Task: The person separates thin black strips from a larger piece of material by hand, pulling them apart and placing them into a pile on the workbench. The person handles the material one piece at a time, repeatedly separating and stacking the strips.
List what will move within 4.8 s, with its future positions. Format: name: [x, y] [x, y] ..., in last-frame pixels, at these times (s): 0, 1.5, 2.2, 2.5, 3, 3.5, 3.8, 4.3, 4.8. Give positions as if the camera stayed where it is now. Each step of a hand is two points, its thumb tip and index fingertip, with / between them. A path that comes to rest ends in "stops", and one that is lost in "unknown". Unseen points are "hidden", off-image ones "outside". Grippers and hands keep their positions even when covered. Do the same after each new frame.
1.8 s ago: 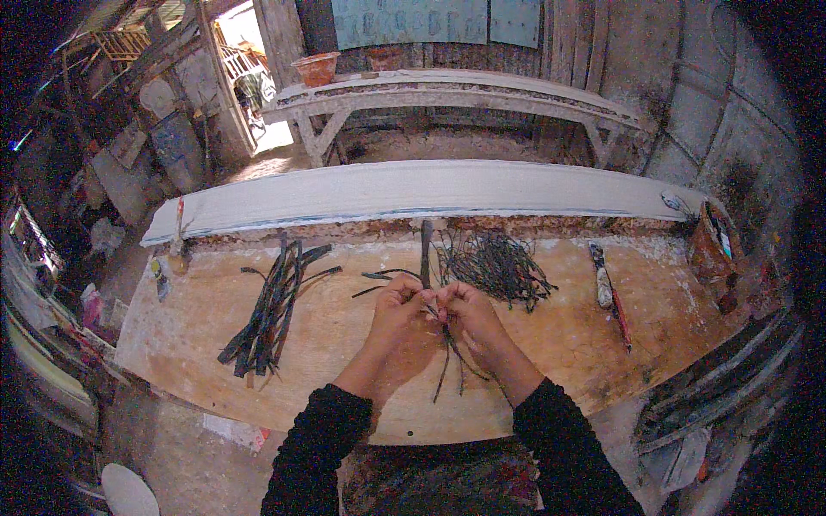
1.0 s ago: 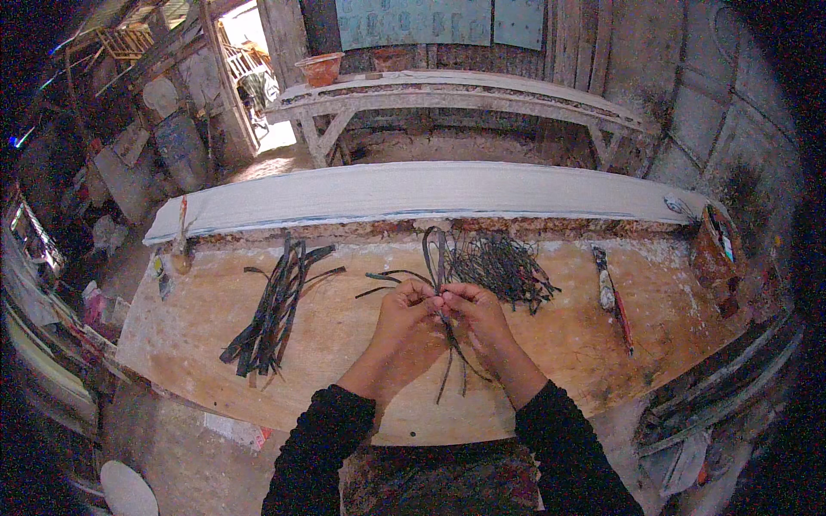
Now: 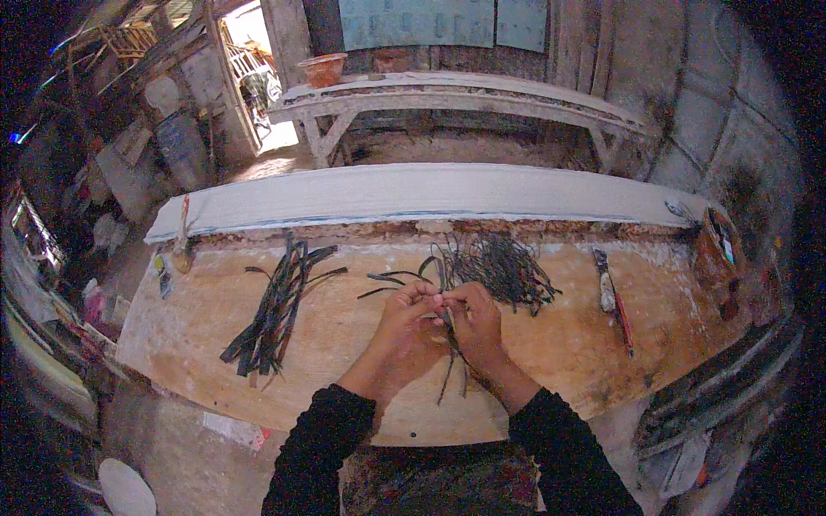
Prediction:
thin black strip: [435, 268] [443, 300] [447, 297] [438, 295] [438, 304] [435, 302] [437, 304] [440, 296] [443, 297]
left hand: [438, 295]/[434, 294] [440, 303]/[439, 295] [445, 309]/[440, 297] [435, 301]/[426, 282] [436, 304]/[428, 270] [430, 297]/[428, 290] [431, 300]/[431, 295] [436, 303]/[433, 291] [441, 305]/[439, 295]

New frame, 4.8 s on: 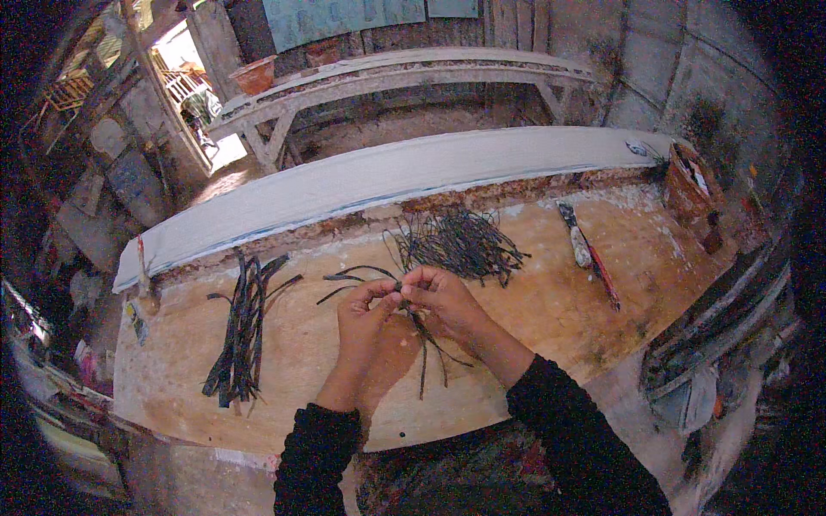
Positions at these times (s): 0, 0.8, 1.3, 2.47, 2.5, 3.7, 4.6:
thin black strip: [399, 288] [394, 319] [395, 316] [407, 282] [409, 282] [390, 270] [381, 287]
left hand: [398, 296]/[395, 286] [378, 285]/[376, 288] [391, 286]/[396, 285] [414, 309]/[410, 290] [416, 310]/[412, 292] [378, 285]/[371, 294] [355, 269]/[352, 268]
right hand: [402, 290]/[403, 287] [393, 297]/[399, 292] [400, 291]/[411, 287] [411, 281]/[417, 266] [411, 284]/[416, 268] [416, 275]/[411, 264] [403, 312]/[402, 301]

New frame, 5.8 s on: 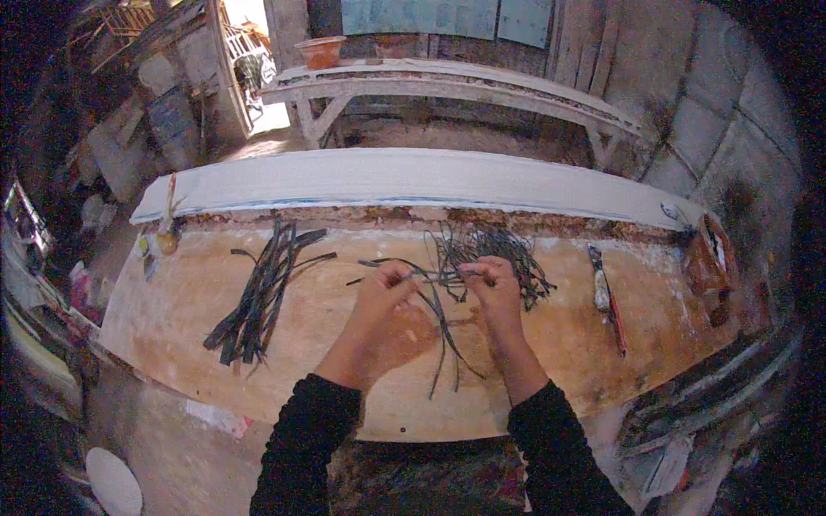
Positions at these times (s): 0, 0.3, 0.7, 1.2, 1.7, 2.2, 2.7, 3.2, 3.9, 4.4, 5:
thin black strip: [439, 275] [418, 286] [429, 298] [461, 301] [408, 286] [436, 288] [470, 296] [401, 295] [469, 302] [429, 281] [409, 303]
left hand: [422, 286]/[416, 283] [399, 261]/[395, 263] [416, 280]/[410, 281] [452, 333]/[447, 325] [395, 261]/[391, 258] [428, 291]/[428, 286] [461, 334]/[458, 329] [400, 265]/[396, 268] [461, 333]/[458, 331] [407, 273]/[404, 273] [405, 276]/[405, 274]
right hand: [464, 276]/[466, 269] [439, 311]/[434, 311] [440, 309]/[448, 302] [465, 276]/[464, 264] [426, 318]/[423, 311] [445, 293]/[458, 292] [469, 270]/[473, 266] [406, 336]/[404, 331] [469, 270]/[469, 266] [454, 286]/[457, 285] [411, 332]/[411, 329]

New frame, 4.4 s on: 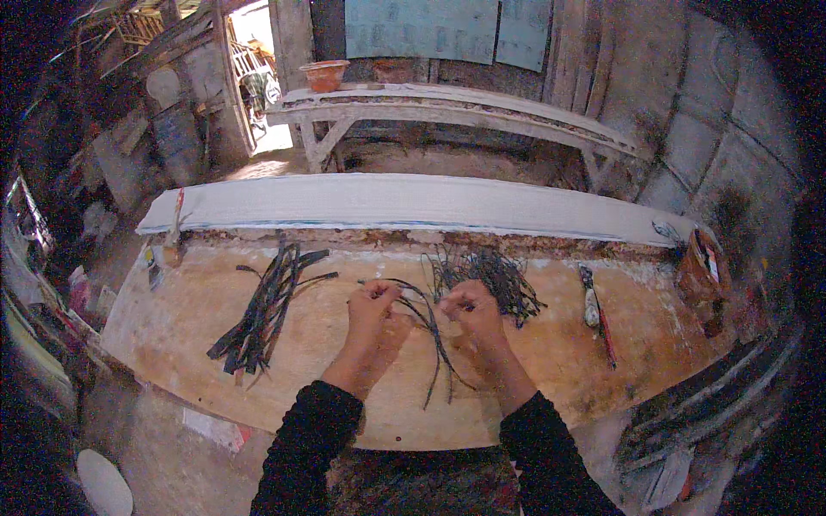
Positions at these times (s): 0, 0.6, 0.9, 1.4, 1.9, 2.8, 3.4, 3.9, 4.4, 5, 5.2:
thin black strip: [419, 301] [401, 321] [428, 310] [462, 320] [443, 301] [398, 311] [390, 318] [395, 315] [485, 282] hidden hidden
left hand: [399, 293]/[396, 293] [397, 296]/[397, 294] [417, 305]/[414, 300] [460, 348]/[459, 348] [428, 313]/[426, 316] [373, 278]/[377, 284] [370, 274]/[372, 283] [369, 276]/[374, 284] [405, 307]/[404, 297] [403, 310]/[405, 297] [385, 292]/[387, 286]
right hand: [444, 304]/[446, 304] [402, 347]/[402, 344] [436, 309]/[444, 310] [459, 288]/[467, 286] [456, 287]/[462, 280] [418, 329]/[419, 324] [400, 340]/[410, 341] [411, 330]/[417, 332] [481, 281]/[489, 279] [421, 325]/[428, 319] [423, 316]/[424, 323]

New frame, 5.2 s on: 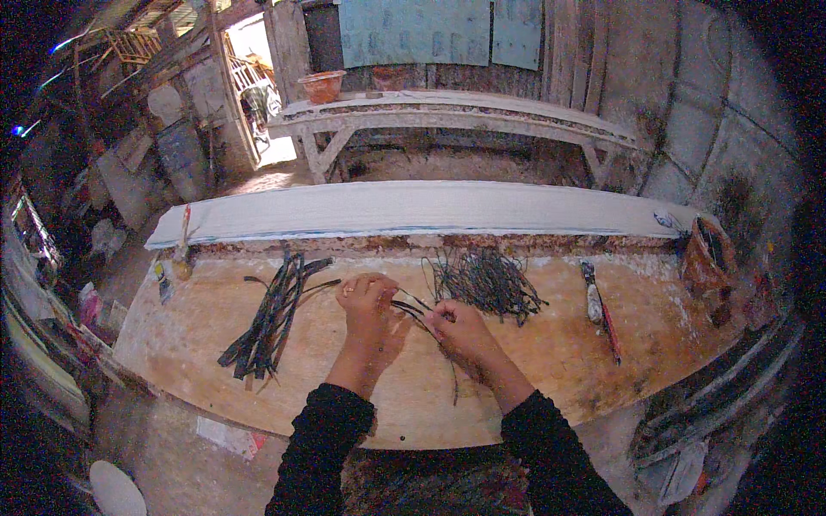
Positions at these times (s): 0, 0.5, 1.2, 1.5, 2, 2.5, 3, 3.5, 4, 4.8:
thin black strip: [427, 308] [425, 274] [461, 222] [451, 241] [463, 251] [426, 258] [420, 261] [412, 263] stops
left hand: [391, 296]/[393, 289] [376, 283]/[375, 280] [403, 301]/[404, 300] [434, 312]/[434, 311] [443, 318]/[442, 316] [429, 303]/[434, 306] [432, 312]/[433, 313] [425, 310]/[429, 314] [422, 303]/[423, 306] [420, 302]/[420, 304]
right hand: [428, 317]/[430, 325] [493, 270]/[483, 284] [490, 275]/[486, 265] [448, 296]/[450, 296] [449, 298]/[449, 295] [436, 306]/[443, 301] [435, 310]/[443, 307] [433, 315]/[439, 314] [434, 313]/[434, 310] [432, 316]/[430, 316]

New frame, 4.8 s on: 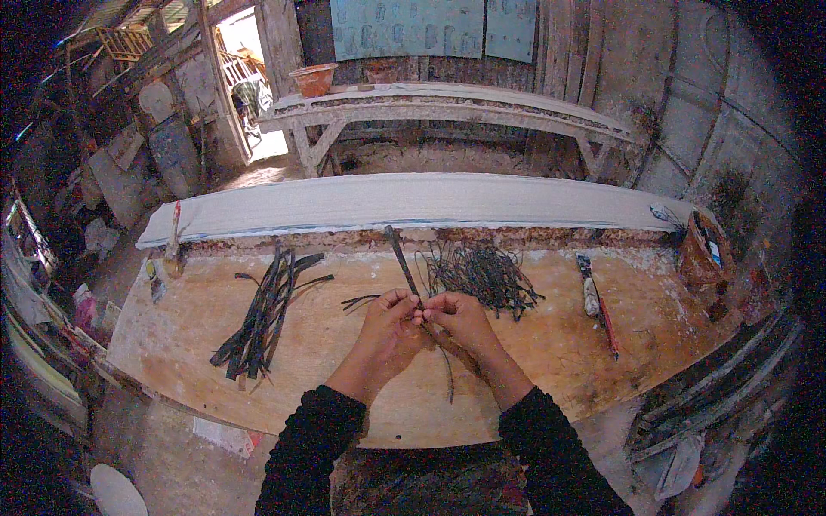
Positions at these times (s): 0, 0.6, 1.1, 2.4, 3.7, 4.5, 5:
thin black strip: [400, 257] [401, 257] [403, 260] [378, 268] [424, 271] [423, 255] [435, 258]
left hand: [414, 298]/[414, 299] [415, 300]/[415, 300] [418, 299]/[416, 300] [418, 298]/[413, 304] [426, 313]/[419, 312] [420, 303]/[417, 303] [418, 307]/[414, 300]

